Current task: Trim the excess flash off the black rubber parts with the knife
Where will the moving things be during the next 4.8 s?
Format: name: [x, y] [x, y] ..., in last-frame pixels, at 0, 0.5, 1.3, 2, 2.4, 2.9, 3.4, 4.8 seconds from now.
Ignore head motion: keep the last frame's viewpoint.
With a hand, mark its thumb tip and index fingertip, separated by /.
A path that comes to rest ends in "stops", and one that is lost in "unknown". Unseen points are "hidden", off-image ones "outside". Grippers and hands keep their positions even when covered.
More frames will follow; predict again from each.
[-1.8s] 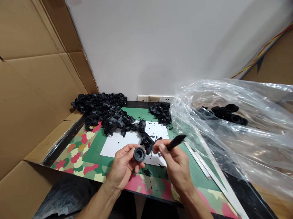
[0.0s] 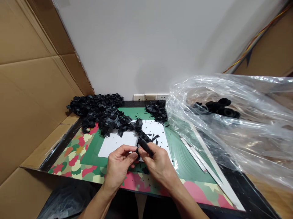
black-handled trimming knife: [146, 148] [142, 148] [165, 142] [164, 143] [166, 142] [155, 150] [141, 167] [130, 173]
round black rubber cap: [137, 155] [139, 157] [134, 150] [134, 150] [133, 149] [133, 151] [135, 154] [133, 151]
left hand: [139, 153]/[137, 151] [141, 155]/[140, 155] [133, 148]/[130, 148] [133, 147]/[130, 147] [133, 147]/[130, 146] [133, 149]/[130, 147] [136, 154]/[132, 151] [133, 151]/[130, 148]
right hand: [141, 149]/[141, 157] [145, 154]/[143, 156] [154, 144]/[155, 148] [154, 142]/[155, 148] [155, 141]/[158, 148] [146, 153]/[145, 155] [141, 161]/[138, 167] [137, 156]/[136, 162]

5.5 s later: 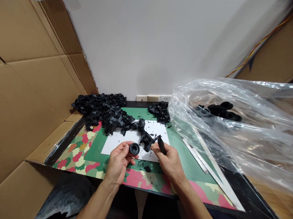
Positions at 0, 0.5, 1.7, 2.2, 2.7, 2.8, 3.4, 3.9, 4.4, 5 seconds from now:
black-handled trimming knife: [162, 147] [158, 146] [166, 147] [154, 145] [151, 151] [150, 150] [173, 146] [171, 148] [158, 142] [146, 137]
round black rubber cap: [134, 149] [136, 148] [146, 151] [145, 154] [145, 159] [145, 159] [141, 154] [152, 148] hidden hidden
ragged black rubber piece with flash: [146, 140] [146, 140] [146, 140] [146, 140] [146, 140] [146, 140] [146, 140] [146, 140] [146, 140] [137, 137]
left hand: [132, 144]/[132, 144] [134, 143]/[133, 144] [146, 147]/[144, 147] [146, 149]/[145, 148] [147, 153]/[147, 154] [147, 153]/[147, 154] [141, 147]/[140, 149] [151, 152]/[157, 142] [140, 140]/[145, 137] [139, 143]/[138, 137]
right hand: [153, 145]/[157, 154] [147, 147]/[147, 152] [158, 148]/[160, 153] [149, 149]/[150, 156] [151, 153]/[150, 155] [153, 152]/[152, 154] [163, 145]/[165, 149] [159, 147]/[156, 142] unknown

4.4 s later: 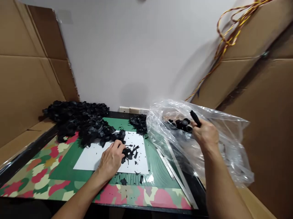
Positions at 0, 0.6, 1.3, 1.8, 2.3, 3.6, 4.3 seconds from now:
black-handled trimming knife: [136, 154] [126, 150] [131, 147] [130, 136] [143, 138] [124, 144] [141, 127]
ragged black rubber piece with flash: [126, 153] [117, 150] [121, 147] [120, 145] [121, 146] [118, 147] [121, 154]
left hand: [120, 153]/[125, 150] [119, 157]/[119, 149] [125, 145]/[119, 149] [127, 148]/[119, 147] [125, 148]/[118, 147] [122, 145]/[115, 144] [123, 159]/[120, 155]

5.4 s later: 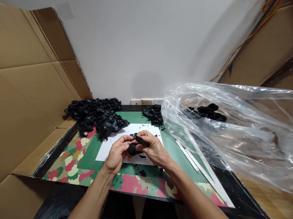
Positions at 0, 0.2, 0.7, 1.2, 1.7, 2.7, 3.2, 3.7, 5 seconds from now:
black-handled trimming knife: [142, 142] [142, 140] [140, 136] [149, 130] [150, 143] [137, 158] [133, 158] [145, 131] [143, 146]
round black rubber cap: [133, 149] [131, 147] [134, 148] [131, 151] [126, 148] [129, 150] [127, 148] [140, 171] [132, 152]
ragged black rubber piece with flash: [138, 146] [138, 145] [132, 141] [140, 139] [140, 139] [142, 138] [141, 137] [139, 140] [142, 138]
left hand: [132, 145]/[132, 139] [133, 140]/[132, 142] [141, 148]/[136, 149] [131, 148]/[128, 146] [123, 143]/[123, 145] [131, 146]/[127, 144] [128, 145]/[125, 144] [138, 157]/[135, 156] [136, 155]/[134, 146]
right hand: [138, 146]/[133, 144] [137, 145]/[133, 143] [139, 137]/[139, 140] [147, 130]/[143, 128] [141, 145]/[140, 145] [140, 149]/[135, 153] [138, 147]/[134, 149] [148, 133]/[146, 134] [133, 150]/[138, 156]

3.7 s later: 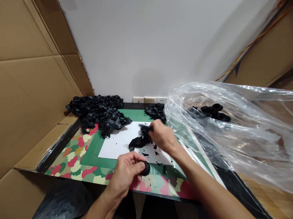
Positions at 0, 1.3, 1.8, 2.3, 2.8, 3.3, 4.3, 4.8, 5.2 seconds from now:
black-handled trimming knife: [149, 128] [148, 144] [146, 143] [159, 143] [171, 143] [171, 144] [157, 147] [150, 148] [152, 147]
round black rubber cap: [145, 168] [136, 149] [134, 149] [125, 145] [127, 146] [130, 148] [133, 150] stops
ragged black rubber piece with flash: [143, 137] [149, 136] stops
left hand: [143, 154]/[139, 153] [141, 152]/[137, 144] [141, 148]/[139, 146] [122, 138]/[126, 138] [123, 141]/[128, 139] [126, 142]/[133, 140] [135, 147]/[135, 142] [142, 158]/[139, 145] [139, 154]/[132, 147]
right hand: [152, 131]/[150, 131] [137, 148]/[142, 153] [137, 147]/[140, 153] unknown

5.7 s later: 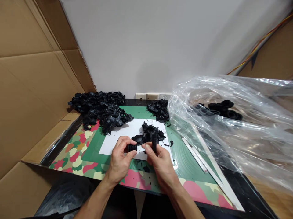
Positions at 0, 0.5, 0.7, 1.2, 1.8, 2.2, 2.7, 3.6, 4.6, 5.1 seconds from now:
black-handled trimming knife: [154, 142] [171, 146] [168, 150] [163, 151] [179, 157] [170, 147] [166, 150] [166, 144] [152, 142] [150, 141]
round black rubber cap: [131, 148] [133, 150] [133, 150] [134, 151] [136, 153] [134, 152] [136, 153] [135, 150] [137, 149] [137, 151]
left hand: [135, 151]/[136, 145] [137, 152]/[138, 148] [137, 153]/[139, 148] [136, 153]/[139, 149] [140, 156]/[141, 150] [138, 155]/[139, 149] [140, 155]/[141, 150] [140, 154]/[139, 146] stops
right hand: [145, 144]/[143, 147] [160, 145]/[158, 150] [153, 148]/[152, 150] [147, 151]/[145, 151] [160, 145]/[156, 146] [157, 145]/[154, 147] [150, 151]/[148, 151] [157, 146]/[155, 154] [142, 146]/[144, 153] [140, 146]/[143, 154]

